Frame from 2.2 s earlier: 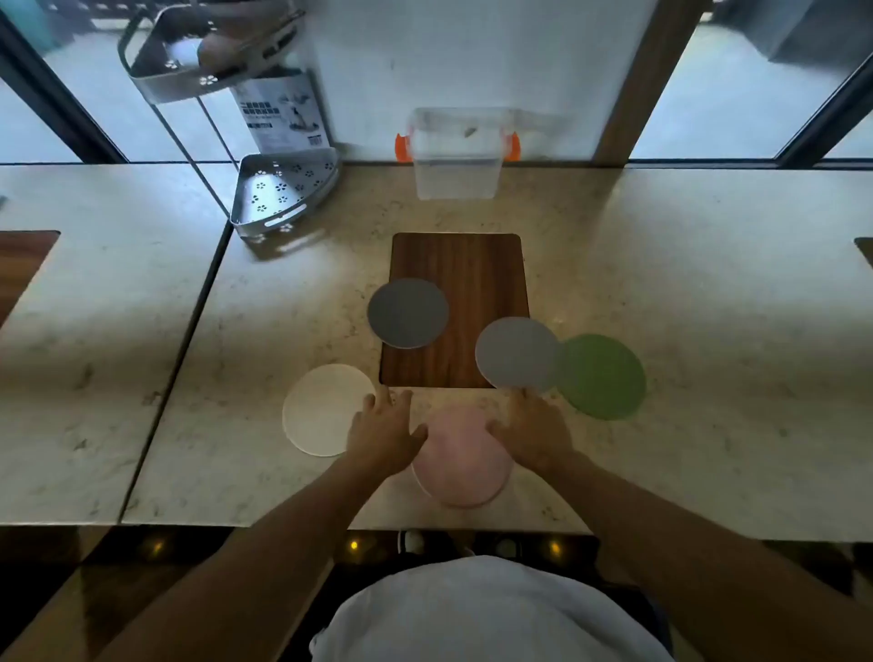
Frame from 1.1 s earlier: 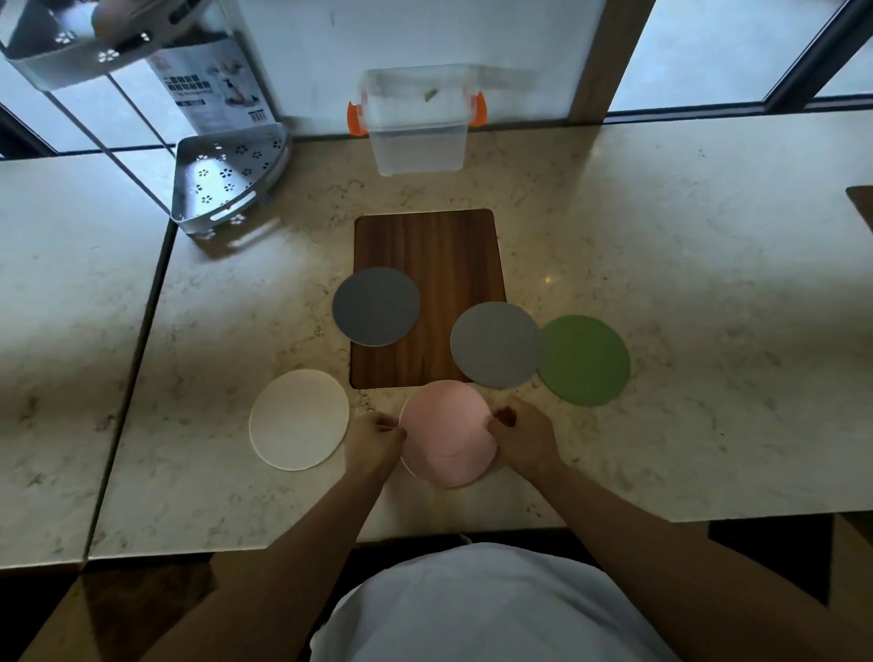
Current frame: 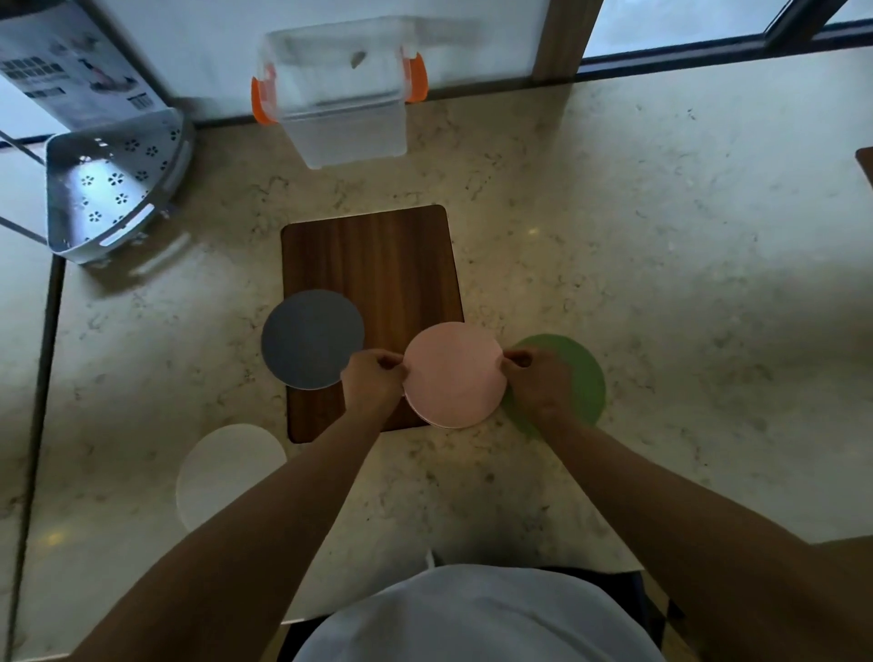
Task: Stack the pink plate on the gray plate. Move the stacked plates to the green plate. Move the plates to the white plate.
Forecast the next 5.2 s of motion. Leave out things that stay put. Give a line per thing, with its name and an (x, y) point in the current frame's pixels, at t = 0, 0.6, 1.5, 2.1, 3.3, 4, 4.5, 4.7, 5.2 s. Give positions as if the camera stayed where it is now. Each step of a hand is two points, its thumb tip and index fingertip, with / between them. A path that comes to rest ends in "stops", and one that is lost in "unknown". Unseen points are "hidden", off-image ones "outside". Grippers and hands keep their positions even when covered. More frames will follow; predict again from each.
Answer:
pink round plate: (454, 375) (455, 376) (539, 382) (555, 386) (516, 387) (313, 345) (308, 337) stops
left hand: (404, 366)/(404, 361) (405, 372)/(411, 374) (489, 369)/(496, 360) (506, 364)/(507, 355) (461, 362)/(460, 352) (264, 350)/(272, 345) (258, 342)/(267, 339) (255, 342)/(265, 334) (263, 338)/(261, 334)
right hand: (504, 355)/(508, 350) (503, 358)/(504, 355) (590, 374)/(594, 369) (600, 382)/(603, 378) (555, 370)/(558, 365) (356, 311)/(363, 306) (346, 309)/(356, 303) (344, 309)/(354, 305) (350, 312)/(352, 325)

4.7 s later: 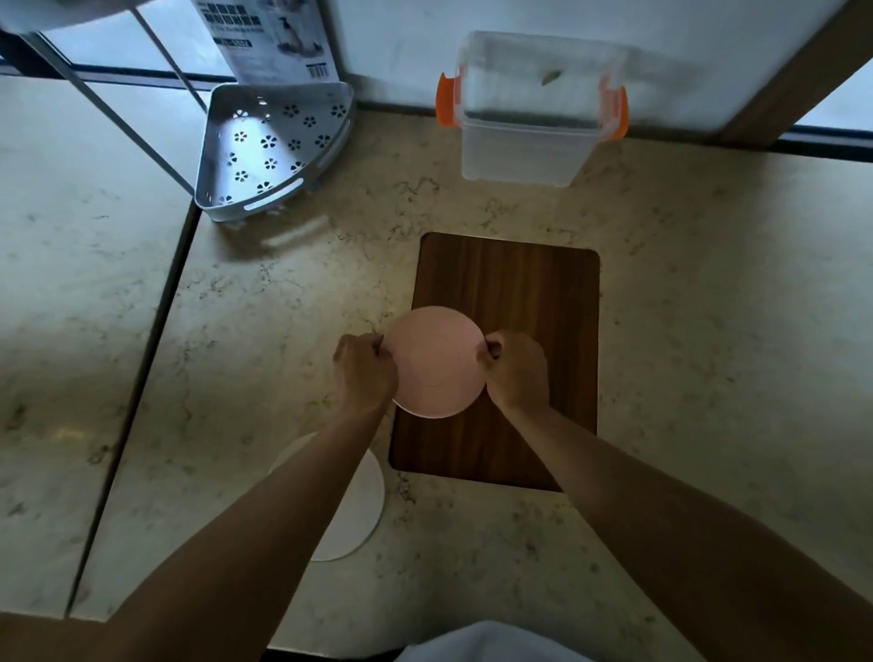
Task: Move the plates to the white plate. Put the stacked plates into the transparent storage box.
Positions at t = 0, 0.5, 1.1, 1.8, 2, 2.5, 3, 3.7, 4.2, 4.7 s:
pink round plate: (435, 362) (434, 361) (393, 397) (314, 496) (317, 498) (317, 502) (318, 501) (330, 487) (418, 398) (511, 241)
left hand: (380, 353)/(388, 344) (387, 350)/(383, 343) (338, 381)/(345, 366) (262, 485)/(277, 469) (265, 484)/(279, 473) (263, 490)/(270, 505) (268, 490)/(257, 508) (287, 461)/(289, 462) (381, 366)/(375, 368) (463, 223)/(457, 218)
right hand: (478, 342)/(485, 337) (480, 345)/(480, 359) (439, 377)/(442, 379) (366, 473)/(375, 473) (369, 478)/(378, 470) (368, 482)/(376, 489) (377, 487)/(383, 497) (383, 472)/(390, 481) (470, 371)/(474, 381) (564, 217)/(566, 229)

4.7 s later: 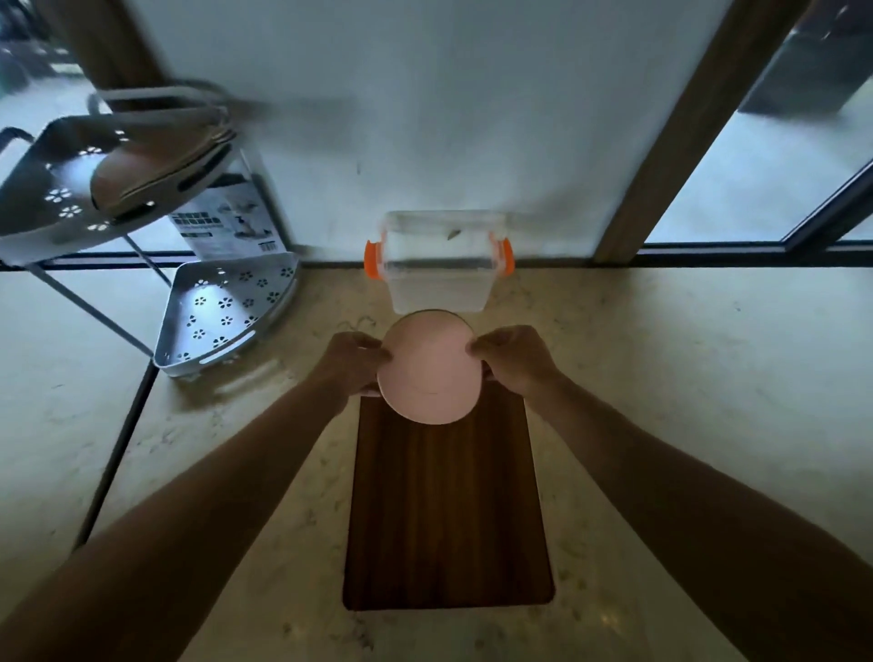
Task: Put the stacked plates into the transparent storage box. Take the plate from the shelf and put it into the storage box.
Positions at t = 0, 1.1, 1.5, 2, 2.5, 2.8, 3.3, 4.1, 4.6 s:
pink round plate: (430, 367) (438, 221) (437, 238) (438, 237) (437, 241) (438, 242) (437, 242) (428, 235) (428, 235)
green round plate: hidden (438, 184) (438, 207) (438, 210) (437, 211) (439, 213) (439, 210) (432, 203) hidden
left hand: (389, 357)/(385, 352) (398, 215)/(401, 214) (399, 227)/(399, 223) (398, 229)/(399, 224) (397, 232)/(398, 227) (400, 230)/(399, 225) (397, 233)/(394, 221) (374, 208)/(358, 204) (241, 187)/(228, 174)
right hand: (467, 344)/(470, 353) (475, 212)/(477, 209) (472, 231)/(477, 226) (474, 228)/(479, 221) (474, 233)/(478, 228) (476, 233)/(479, 227) (478, 236)/(482, 224) (454, 223)/(460, 203) (343, 206)/(341, 189)

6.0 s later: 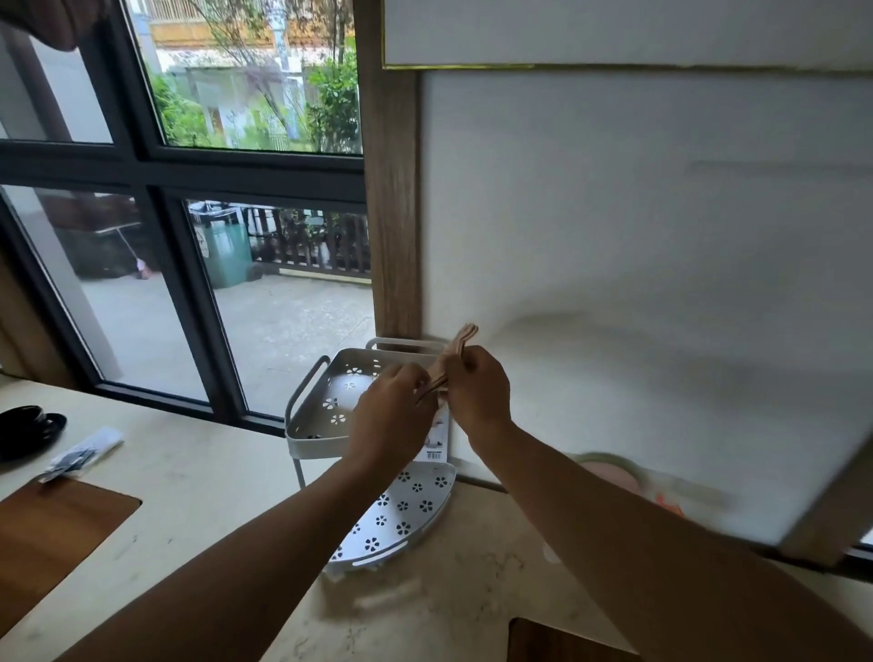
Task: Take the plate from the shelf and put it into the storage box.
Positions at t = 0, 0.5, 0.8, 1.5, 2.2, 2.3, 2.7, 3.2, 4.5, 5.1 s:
stack of beige-pink plates with hanging tabs: (445, 363) (537, 413) (607, 489) (602, 509) (610, 488) (605, 496) (596, 498) (600, 500) (602, 487) (601, 485)
left hand: (431, 390)/(426, 386) (511, 404)/(513, 372) (541, 446)/(536, 390) (579, 463)/(581, 460) (579, 450)/(587, 444) (575, 457)/(581, 451) (565, 467)/(575, 460) (573, 470)/(575, 459) stops
right hand: (450, 355)/(444, 371) (570, 368)/(568, 388) (632, 434)/(636, 451) (662, 481)/(656, 476) (652, 467)/(649, 457) (644, 473)/(641, 463) (633, 477)/(630, 468) stops

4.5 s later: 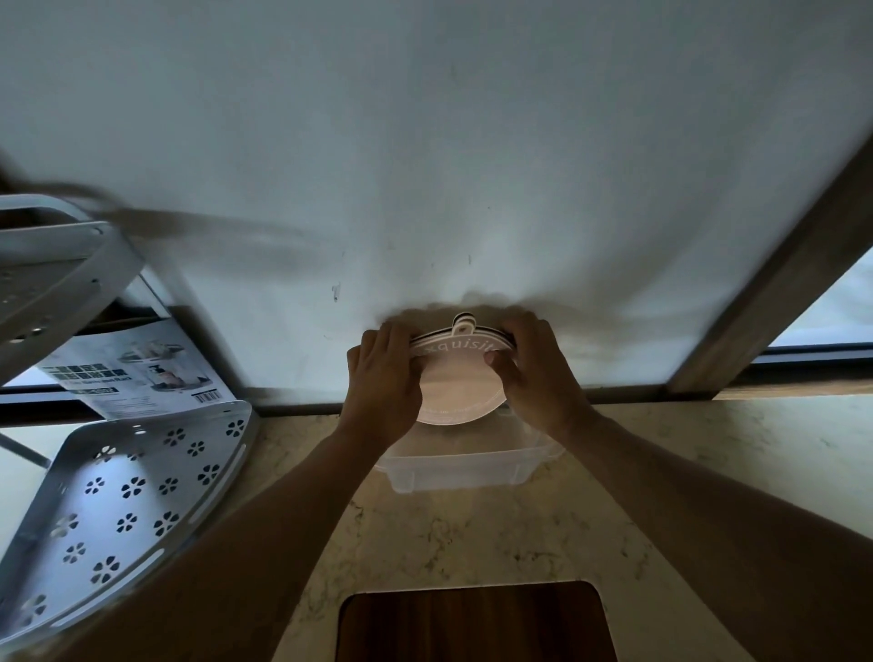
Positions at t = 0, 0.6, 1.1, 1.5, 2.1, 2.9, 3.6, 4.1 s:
left hand: (412, 365)/(414, 342) (409, 361)/(415, 342) (410, 367)/(406, 353) (415, 371)/(412, 355) (410, 364)/(410, 345) (421, 363)/(410, 332) (398, 351)/(378, 329) (416, 340)/(394, 328)
right hand: (493, 356)/(497, 340) (490, 356)/(493, 343) (492, 362)/(497, 343) (496, 364)/(497, 348) (498, 358)/(496, 340) (491, 367)/(494, 338) (495, 349)/(508, 325) (484, 340)/(498, 328)

